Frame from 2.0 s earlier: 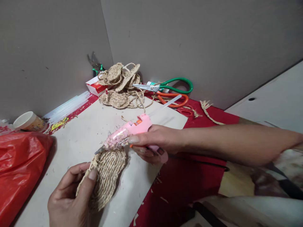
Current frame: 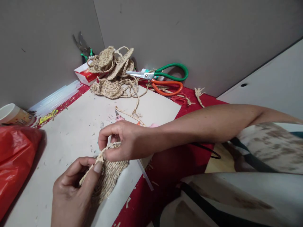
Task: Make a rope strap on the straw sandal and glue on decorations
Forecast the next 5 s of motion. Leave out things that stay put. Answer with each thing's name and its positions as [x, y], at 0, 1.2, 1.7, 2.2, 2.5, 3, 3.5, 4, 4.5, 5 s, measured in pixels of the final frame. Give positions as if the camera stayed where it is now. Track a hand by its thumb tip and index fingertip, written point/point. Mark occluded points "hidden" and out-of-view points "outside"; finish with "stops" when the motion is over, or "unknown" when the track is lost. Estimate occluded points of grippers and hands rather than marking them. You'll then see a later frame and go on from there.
left hand: [102, 163]/[97, 166] [101, 166]/[94, 170] [100, 169]/[96, 171] [102, 169]/[97, 169] [101, 169]/[96, 168] [104, 172]/[98, 170] [104, 168]/[95, 168] [105, 173]/[99, 170] [102, 168]/[95, 168] [103, 169]/[97, 167]
right hand: [107, 155]/[105, 154] [106, 163]/[102, 156] [108, 162]/[104, 159] [111, 165]/[104, 161] [107, 168]/[100, 157] [108, 166]/[100, 160] [111, 169]/[99, 163] [110, 166]/[99, 162] [113, 168]/[96, 164] [110, 158]/[97, 155]

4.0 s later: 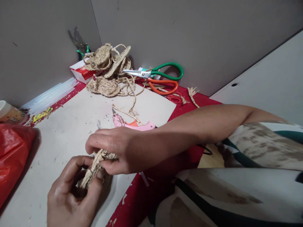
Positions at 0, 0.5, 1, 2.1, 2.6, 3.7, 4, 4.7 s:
woven straw sandal with rope straps: [98, 170] [99, 170] [101, 168] [100, 171] [102, 169] [100, 169] [102, 165] [75, 170]
left hand: [101, 170]/[94, 167] [98, 166]/[91, 166] [99, 166]/[92, 165] [94, 165]/[89, 166] [98, 166]/[92, 167] [93, 164]/[83, 165] [94, 162]/[86, 162] [59, 162]/[50, 161]
right hand: [106, 163]/[95, 159] [109, 166]/[91, 162] [106, 156]/[93, 153] [98, 153]/[93, 150] [105, 155]/[98, 156] [98, 152]/[89, 143] [87, 153]/[107, 149] [80, 171]/[96, 151]

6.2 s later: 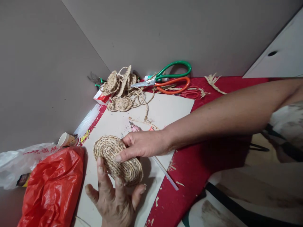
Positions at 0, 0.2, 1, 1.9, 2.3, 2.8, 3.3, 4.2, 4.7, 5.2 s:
woven straw sandal with rope straps: [117, 160] [117, 161] [114, 166] [114, 166] [116, 166] [115, 166] [114, 166] [113, 151] [118, 165] [117, 172]
left hand: [139, 181]/[117, 178] [140, 180]/[118, 175] [146, 176]/[127, 170] [145, 178]/[128, 177] [141, 175]/[129, 168] [136, 180]/[131, 171] [133, 184]/[134, 176] [92, 180]/[92, 170] [107, 171]/[112, 171] unknown
right hand: [115, 171]/[120, 165] [115, 171]/[116, 167] [110, 169]/[107, 173] [111, 171]/[112, 172] [109, 172]/[118, 171] [111, 171]/[115, 172] [110, 168]/[108, 168] [111, 153]/[114, 150] [113, 167]/[116, 168] [117, 175]/[122, 179]

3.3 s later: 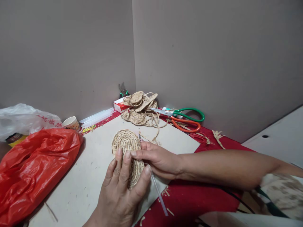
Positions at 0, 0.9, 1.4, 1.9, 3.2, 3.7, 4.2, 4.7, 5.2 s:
woven straw sandal with rope straps: [129, 158] [131, 145] [129, 160] [132, 162] [120, 153] [123, 154] [137, 168] [140, 172] [139, 170]
left hand: [133, 183]/[149, 170] [101, 161]/[101, 154] [115, 161]/[114, 165] unknown
right hand: [131, 155]/[121, 156] [134, 144]/[130, 146] [135, 155]/[128, 160] [139, 162]/[130, 172] [130, 163]/[129, 158] [141, 148]/[137, 151] [146, 159]/[131, 159] [144, 165]/[135, 166] [143, 163]/[126, 160]

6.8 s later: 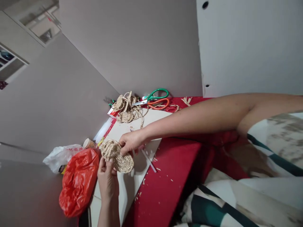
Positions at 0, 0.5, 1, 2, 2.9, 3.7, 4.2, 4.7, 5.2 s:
woven straw sandal with rope straps: [116, 156] [114, 169] [116, 168] [121, 164] [123, 169] [122, 169] [121, 171] [123, 164] [120, 165]
left hand: [110, 156]/[107, 150] [107, 168]/[106, 163] [103, 174]/[94, 168] [113, 161]/[106, 155] [117, 170]/[113, 161] [117, 170]/[115, 162] [119, 168]/[117, 166] unknown
right hand: [121, 156]/[125, 157] [114, 170]/[116, 166] [121, 165]/[121, 166] [124, 163]/[123, 165] [122, 163]/[118, 164] [123, 167]/[119, 166] [125, 170]/[125, 171] [124, 161]/[122, 160] [119, 164]/[119, 159]

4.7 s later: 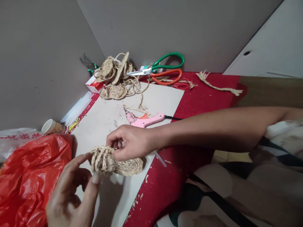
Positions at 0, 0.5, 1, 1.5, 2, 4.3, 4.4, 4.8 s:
woven straw sandal with rope straps: [115, 162] [110, 165] [109, 172] [120, 181] [121, 176] [111, 162] [110, 161] [112, 165]
right hand: [116, 156]/[112, 156] [109, 164]/[107, 153] [104, 158]/[100, 143] [115, 174]/[106, 163] [119, 167]/[109, 157] unknown

